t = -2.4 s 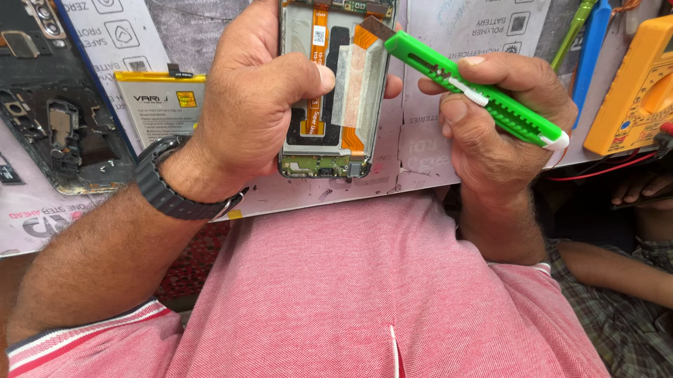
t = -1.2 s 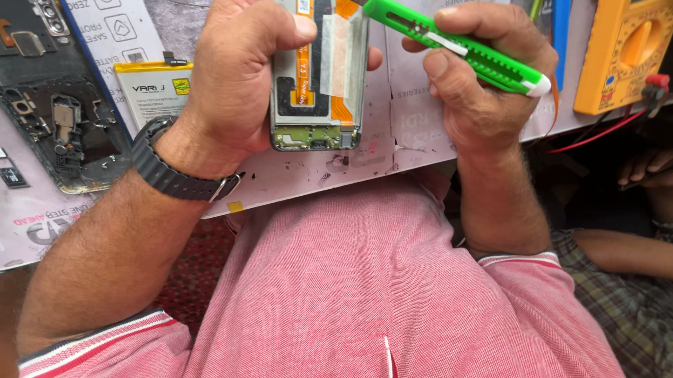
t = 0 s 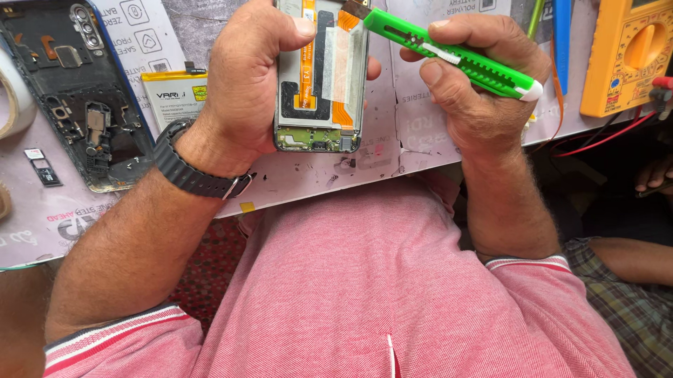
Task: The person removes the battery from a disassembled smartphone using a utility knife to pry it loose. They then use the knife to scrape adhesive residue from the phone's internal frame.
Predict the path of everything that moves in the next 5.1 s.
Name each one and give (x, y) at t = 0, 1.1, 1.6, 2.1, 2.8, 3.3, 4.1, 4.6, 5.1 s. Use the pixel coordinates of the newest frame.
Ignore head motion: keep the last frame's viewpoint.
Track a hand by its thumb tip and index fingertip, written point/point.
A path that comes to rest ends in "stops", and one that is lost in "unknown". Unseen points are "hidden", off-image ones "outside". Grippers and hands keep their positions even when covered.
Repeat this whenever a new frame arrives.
opened smartphone with orange flex cables: (322, 55) (324, 56) (326, 60) (327, 62) (327, 65) (328, 65) (330, 57) (333, 8) outside
green utility knife: (448, 53) (452, 56) (466, 129) (463, 128) (452, 130) (460, 130) (465, 130) (493, 32) (473, 36)
left hand: (296, 21)/(352, 14) (310, 42)/(351, 7) (310, 65)/(360, 7) (309, 68)/outside (313, 70)/outside (312, 69)/(361, 5) (316, 80)/(364, 11) (311, 27)/outside (317, 2)/outside
right hand: (424, 66)/(443, 32) (427, 73)/(450, 35) (454, 139)/(450, 116) (438, 139)/(435, 114) (430, 140)/(427, 115) (433, 140)/(430, 116) (453, 152)/(446, 125) (499, 50)/(520, 4) (459, 36)/(477, 14)

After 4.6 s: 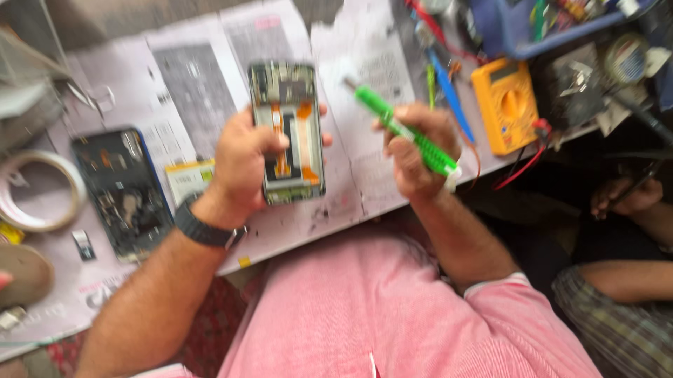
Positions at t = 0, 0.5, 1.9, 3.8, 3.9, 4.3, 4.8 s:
opened smartphone with orange flex cables: (287, 131) (288, 119) (304, 127) (326, 136) stops
green utility knife: (405, 131) (392, 135) (383, 87) stops
black keypad mobile phone: hidden hidden hidden hidden (357, 17) (296, 57) (268, 27)
left hand: (277, 142)/(305, 98) (280, 128)/(307, 83) (288, 118)/(294, 92) (258, 64)/(230, 24) (249, 64)/(232, 25) (288, 73)/(286, 51) (254, 61)/(253, 34)
right hand: (399, 143)/(404, 117) (375, 137)/(378, 125) (341, 132)/(352, 121) unknown

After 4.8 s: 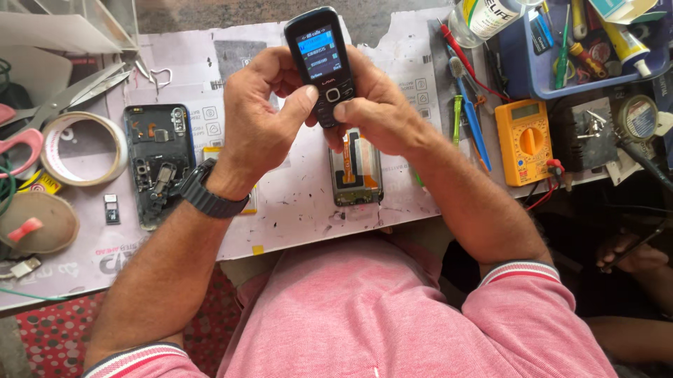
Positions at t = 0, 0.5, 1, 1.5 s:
left hand: (309, 90)/(312, 71) (314, 88)/(304, 46) (307, 90)/(300, 45) (305, 90)/(300, 41)
right hand: (338, 111)/(316, 47) (336, 104)/(317, 63) (336, 109)/(311, 63) (339, 108)/(309, 63)

